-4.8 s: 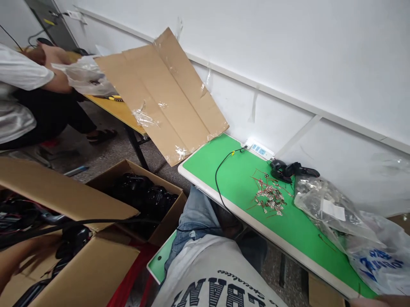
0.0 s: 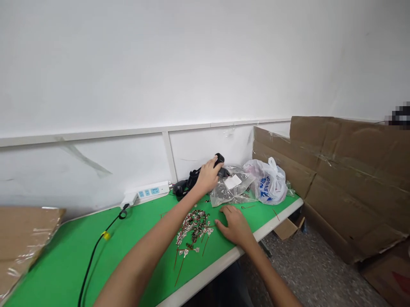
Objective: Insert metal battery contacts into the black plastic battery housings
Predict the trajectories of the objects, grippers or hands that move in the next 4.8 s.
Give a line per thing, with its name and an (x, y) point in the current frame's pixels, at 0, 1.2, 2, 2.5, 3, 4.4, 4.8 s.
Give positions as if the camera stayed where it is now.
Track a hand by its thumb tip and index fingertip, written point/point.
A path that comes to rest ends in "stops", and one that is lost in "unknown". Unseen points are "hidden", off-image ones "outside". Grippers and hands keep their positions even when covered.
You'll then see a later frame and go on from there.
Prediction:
black plastic battery housing: (200, 177) (185, 196) (173, 216) (166, 212) (161, 209) (166, 217) (172, 222)
black plastic battery housing: (219, 162) (225, 174) stops
black plastic battery housing: hidden (193, 215) (191, 200) stops
metal battery contact with red wire: hidden hidden hidden hidden (173, 214) (181, 198) (175, 207)
left hand: (216, 175)/(223, 164) (177, 200)/(180, 200) (168, 223)/(174, 208) (160, 219)/(165, 204) (158, 215)/(160, 201) (164, 213)/(166, 206) (171, 217)/(174, 210)
right hand: (217, 220)/(220, 214) (215, 225)/(217, 212) (179, 221)/(168, 218) (181, 210)/(180, 208) (176, 215)/(187, 220) (179, 202)/(182, 198) (175, 210)/(176, 206)

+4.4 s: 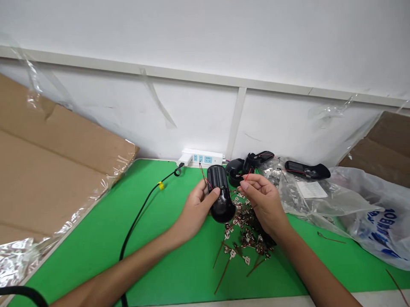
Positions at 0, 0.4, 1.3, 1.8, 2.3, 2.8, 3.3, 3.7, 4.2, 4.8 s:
black plastic battery housing: (220, 194) (224, 202) (226, 193) (224, 194) (225, 198) (225, 201) (223, 200) (221, 200) (219, 200) (221, 203)
metal battery contact with red wire: (245, 178) (236, 187) (232, 191) (232, 190) (230, 194) (229, 196) (229, 192) (231, 192) (223, 199) (224, 201)
left hand: (222, 188)/(222, 179) (226, 195)/(227, 187) (225, 198)/(226, 182) (231, 210)/(225, 185) (225, 210)/(223, 189) (220, 212)/(225, 194) (221, 211)/(224, 184) (212, 195)/(215, 179) (222, 199)/(221, 182) (222, 200)/(223, 185)
right hand: (244, 184)/(245, 179) (236, 192)/(237, 186) (235, 192)/(234, 187) (237, 188)/(237, 184) (234, 195)/(232, 194) (233, 198)/(231, 200) (232, 194)/(231, 196) (231, 191)/(232, 192) (228, 203)/(223, 201) (229, 206)/(224, 206)

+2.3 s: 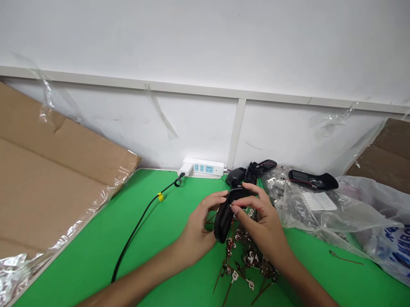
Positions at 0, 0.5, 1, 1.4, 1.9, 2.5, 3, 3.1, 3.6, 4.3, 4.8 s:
black plastic battery housing: (227, 211) (227, 214) (225, 213) (223, 213) (221, 213) (222, 217) (220, 217) stops
metal battery contact with red wire: (232, 206) (231, 210) (231, 204) (233, 204) (224, 213) (226, 214) (224, 217) (223, 216) (223, 216) stops
left hand: (227, 225)/(225, 202) (221, 227)/(226, 207) (223, 226)/(225, 196) (214, 208)/(216, 190) (223, 212)/(223, 194) (224, 213)/(224, 197) (222, 213)/(221, 197) (222, 212)/(221, 197) (223, 215)/(222, 201) (223, 218)/(222, 204) (222, 218)/(222, 207)
right hand: (236, 208)/(234, 207) (235, 212)/(233, 213) (234, 207)/(233, 209) (233, 204)/(234, 205) (230, 217)/(224, 215) (231, 220)/(225, 220) (230, 223)/(225, 223) stops

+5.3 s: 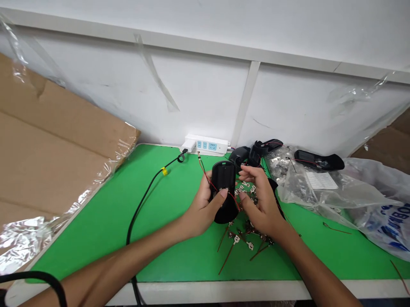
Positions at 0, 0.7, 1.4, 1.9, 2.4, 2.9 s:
black plastic battery housing: (224, 191) (229, 200) (231, 205) (229, 202) (230, 194) (234, 192)
metal battery contact with red wire: (229, 192) (232, 202) (235, 205) (234, 198) (233, 187) (237, 184)
left hand: (227, 191)/(226, 176) (233, 202)/(235, 182) (237, 202)/(239, 182) (234, 196)/(236, 182) (226, 184)/(236, 186) (227, 178)/(234, 186)
right hand: (241, 193)/(241, 169) (235, 203)/(233, 175) (234, 205)/(234, 182) (235, 199)/(231, 178) (235, 190)/(235, 190) (237, 185)/(239, 190)

